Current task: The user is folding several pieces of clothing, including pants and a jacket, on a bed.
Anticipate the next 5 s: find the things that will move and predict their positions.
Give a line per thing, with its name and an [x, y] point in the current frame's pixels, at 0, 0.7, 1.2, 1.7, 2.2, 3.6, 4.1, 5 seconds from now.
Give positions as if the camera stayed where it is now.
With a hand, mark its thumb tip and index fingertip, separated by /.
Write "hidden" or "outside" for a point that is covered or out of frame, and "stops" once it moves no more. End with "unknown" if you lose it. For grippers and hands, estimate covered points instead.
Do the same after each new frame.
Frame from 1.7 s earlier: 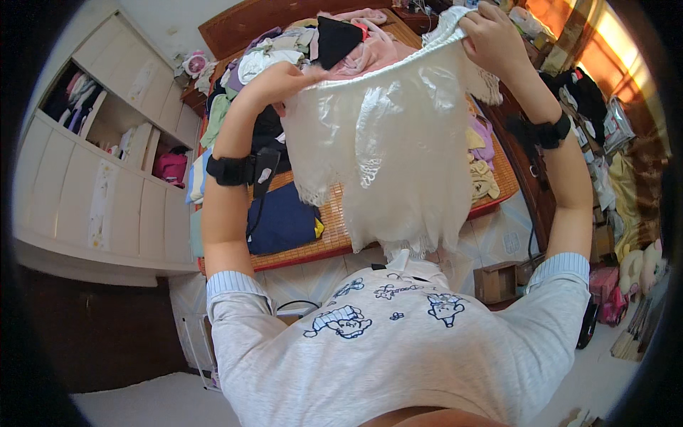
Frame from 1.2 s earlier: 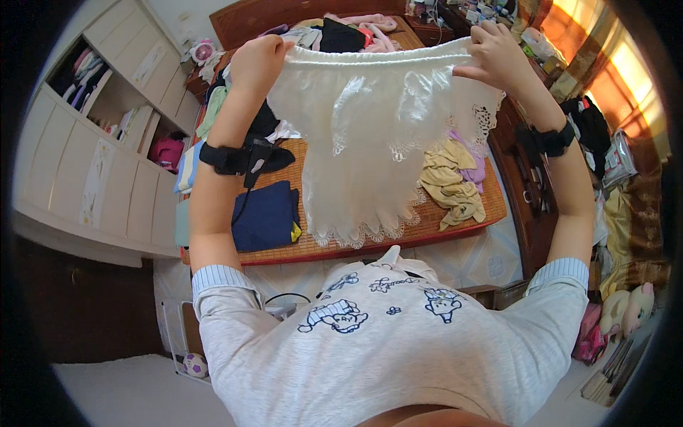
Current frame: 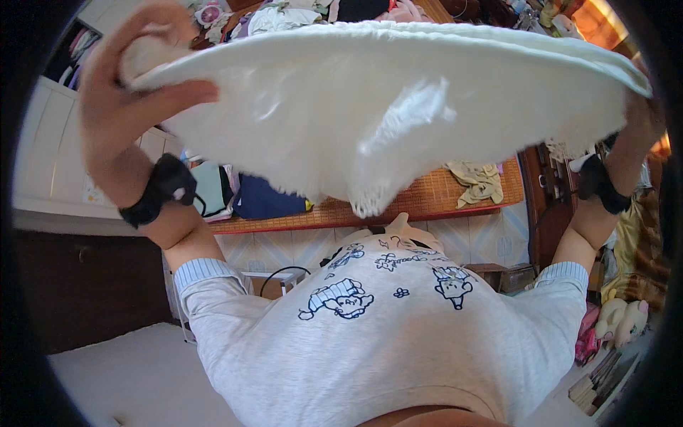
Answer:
white lace dress: [379, 107] [373, 136] [371, 142] [371, 141] [374, 143] [366, 146] [366, 156] [369, 176]
left hand: [176, 93]/[164, 25] [296, 62]/[302, 54] [309, 76]/[307, 73] [318, 75]/[313, 72] [332, 85]/[325, 85] [348, 130]/[341, 114] [349, 124]/[336, 115] [346, 210]/[326, 189]

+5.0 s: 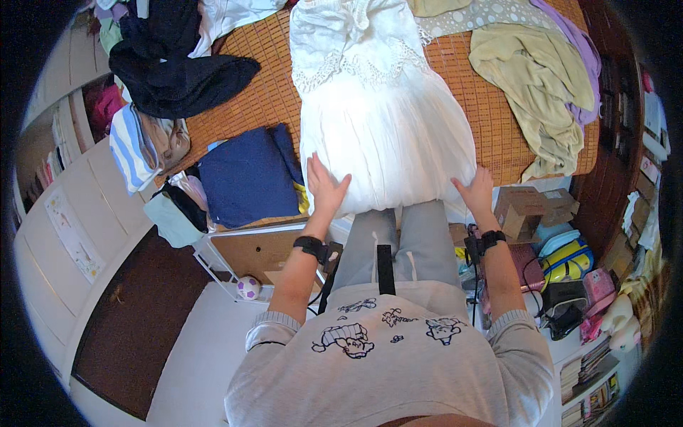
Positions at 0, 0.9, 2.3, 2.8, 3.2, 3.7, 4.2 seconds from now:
white lace dress: [376, 112] [383, 125] [390, 161] [396, 167] [398, 167] [385, 135] [382, 130]
left hand: [349, 174]/[312, 152] [359, 194]/[347, 177] [401, 243]/[400, 225] [396, 241]/[404, 234] [364, 211]/[392, 207] [371, 166]/[353, 141] [385, 169]/[371, 148]
right hand: [454, 177]/[475, 162] [424, 195]/[429, 182] [415, 232]/[409, 220] [436, 228]/[421, 227] [450, 203]/[447, 189] [439, 149]/[444, 131] [427, 147]/[435, 135]

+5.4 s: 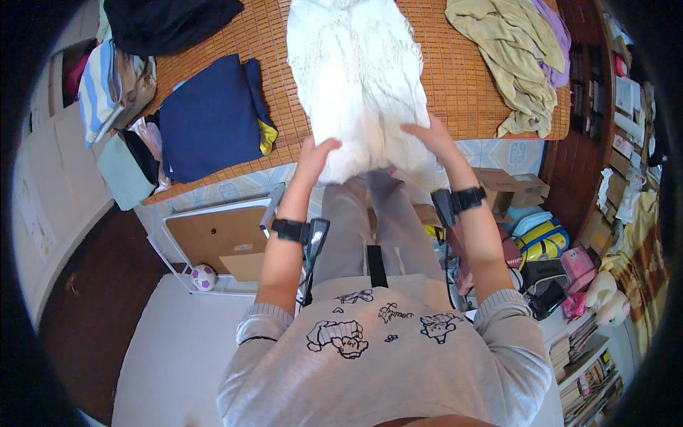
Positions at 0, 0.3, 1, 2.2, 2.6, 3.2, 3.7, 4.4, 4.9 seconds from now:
white lace dress: [363, 91] [374, 139] [366, 80] [370, 91] [375, 113] [312, 98] [206, 125] [202, 125] [209, 123]
left hand: [336, 139]/[337, 136] [337, 193]/[329, 179] [304, 63]/[290, 61] [342, 99]/[301, 85] [349, 122]/[333, 116] [268, 131]/[259, 114] [181, 145]/[183, 138] [200, 140]/[175, 119] unknown
right hand: [405, 125]/[407, 114] [424, 177]/[429, 164] [428, 62]/[436, 59] [401, 89]/[429, 73] [414, 97]/[411, 100] [362, 75]/[365, 69] [219, 108]/[237, 100] [222, 108]/[221, 67] [225, 111]/[232, 73]

